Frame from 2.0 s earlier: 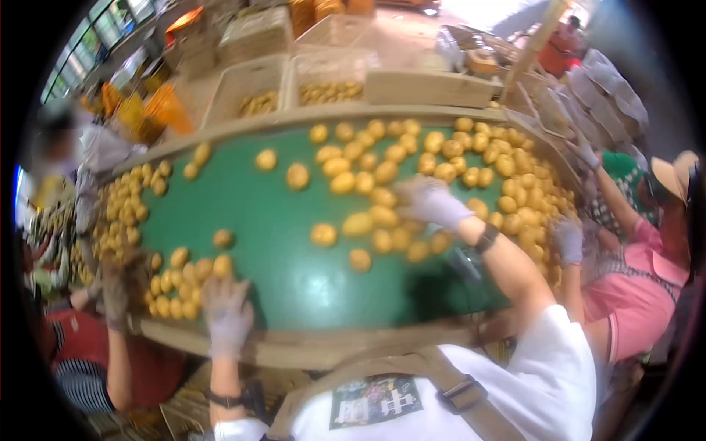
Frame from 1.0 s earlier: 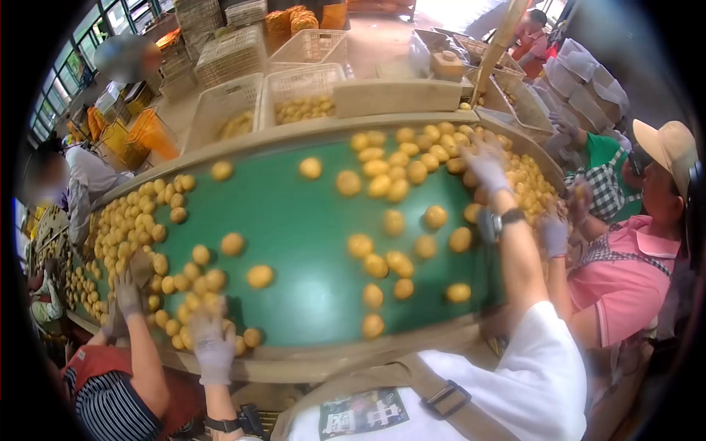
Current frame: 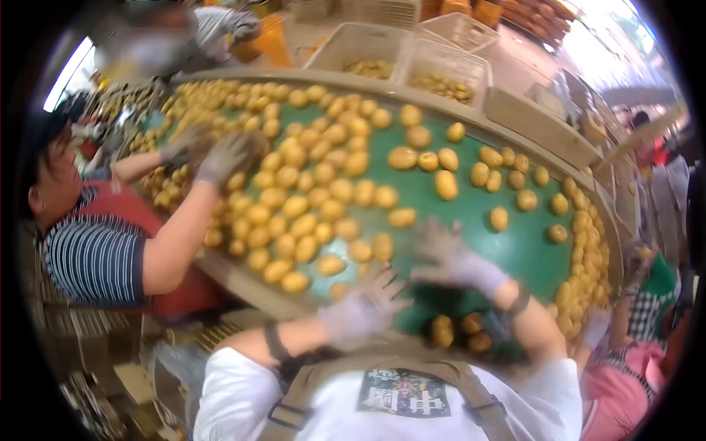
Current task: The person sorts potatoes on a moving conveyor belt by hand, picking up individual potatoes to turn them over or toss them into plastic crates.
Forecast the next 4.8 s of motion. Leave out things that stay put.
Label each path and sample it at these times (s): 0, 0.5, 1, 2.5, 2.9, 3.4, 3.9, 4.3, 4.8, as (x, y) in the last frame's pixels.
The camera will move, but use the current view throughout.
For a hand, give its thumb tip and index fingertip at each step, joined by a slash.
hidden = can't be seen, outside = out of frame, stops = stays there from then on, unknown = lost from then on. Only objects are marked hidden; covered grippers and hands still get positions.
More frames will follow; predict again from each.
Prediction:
left hand: (387, 307)/(401, 296) (241, 231)/(242, 210) (260, 282)/(264, 263) (154, 244)/(160, 245) (146, 223)/(148, 217) (179, 235)/(184, 230) (160, 199)/(163, 195) (158, 202)/(163, 192) (209, 234)/(218, 232)
right hand: (422, 278)/(413, 245) (458, 290)/(464, 268) (304, 215)/(306, 194) (325, 208)/(334, 181) (404, 242)/(418, 222) (219, 179)/(219, 151) (194, 61)/(184, 19) (396, 177)/(409, 178) (299, 127)/(317, 116)

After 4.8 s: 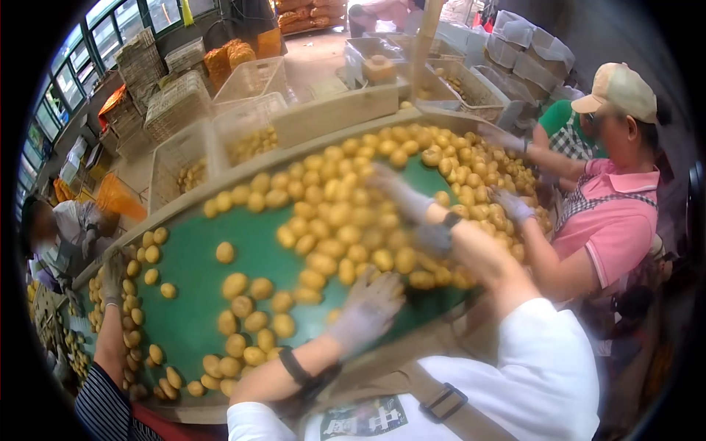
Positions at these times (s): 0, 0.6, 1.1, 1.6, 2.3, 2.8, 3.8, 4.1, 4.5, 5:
handful of yellow potatoes: hidden hidden hidden hidden hidden hidden hidden (263, 231) (235, 219) (271, 267)
left hand: (386, 316)/(398, 300) (179, 373)/(168, 364) (267, 375)/(234, 357) outside (193, 420)/(173, 410) (253, 382)/(258, 361) (254, 247)/(256, 240) (202, 270)/(201, 261) (225, 199)/(230, 194) (251, 254)/(266, 231)
right hand: (370, 183)/(365, 170) (366, 153)/(366, 151) (319, 241)/(305, 232) (213, 393)/(189, 392) (373, 231)/(360, 205) (266, 237)/(265, 215) (266, 243)/(266, 229) (249, 227)/(252, 220) (236, 250)/(235, 223) (270, 296)/(288, 236)

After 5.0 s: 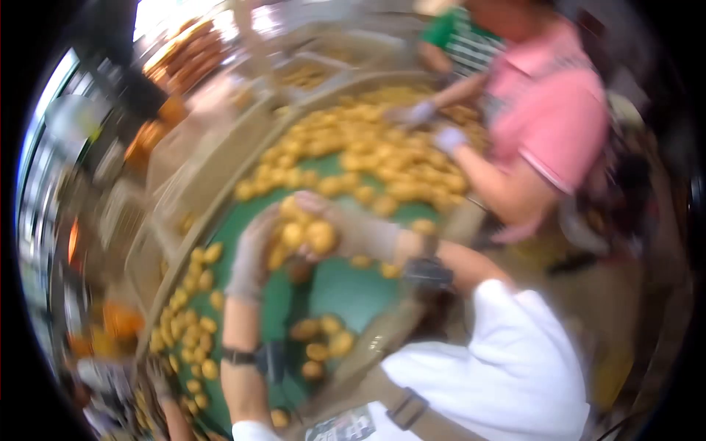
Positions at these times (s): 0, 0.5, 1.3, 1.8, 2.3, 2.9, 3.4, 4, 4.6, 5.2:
handful of yellow potatoes: (300, 233) (561, 338) hidden hidden hidden hidden hidden hidden hidden hidden
yellow potato: hidden hidden hidden hidden hidden hidden hidden (256, 205) (223, 88) hidden
left hand: (282, 232)/(284, 212) (558, 325)/(565, 318) (345, 361)/(346, 338) (313, 424)/(292, 414) (291, 429)/(275, 422) (238, 434)/(227, 427) outside outside outside outside/(252, 440)
right hand: (309, 255)/(300, 202) (558, 357)/(573, 332) (486, 293)/(487, 264) (298, 239)/(284, 220) (259, 384)/(234, 362) (231, 228)/(230, 221) (225, 208)/(224, 195) (251, 229)/(251, 200) (217, 106)/(220, 83) (330, 286)/(319, 253)

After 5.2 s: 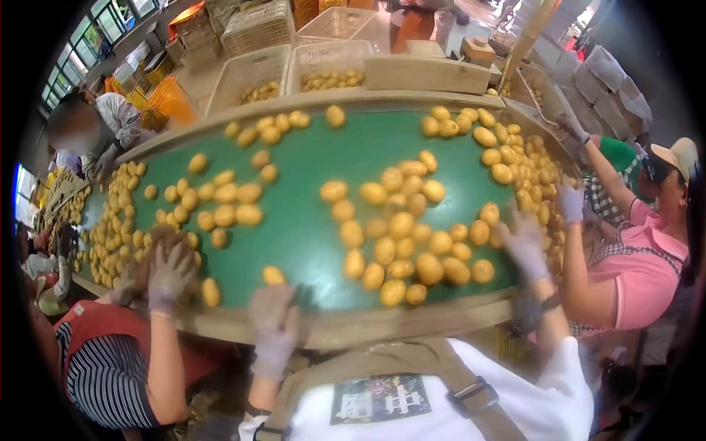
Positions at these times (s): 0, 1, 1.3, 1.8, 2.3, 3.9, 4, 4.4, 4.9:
pair of small yellow potatoes: hidden hidden hidden hidden hidden (251, 368) (248, 352) hidden hidden
left hand: (297, 312)/(294, 292) (326, 274)/(328, 250) (316, 236)/(322, 221) (243, 273)/(236, 248) (322, 289)/(335, 263) (238, 352)/(246, 348) (252, 343)/(252, 337) (229, 331)/(228, 323) (249, 325)/(247, 320)
right hand: (495, 230)/(504, 206) (401, 136)/(403, 115) (341, 161)/(339, 149) (521, 120)/(539, 99) (467, 187)/(469, 166) (444, 203)/(442, 178) (450, 211)/(447, 188) (384, 198)/(372, 184) (305, 282)/(297, 265)

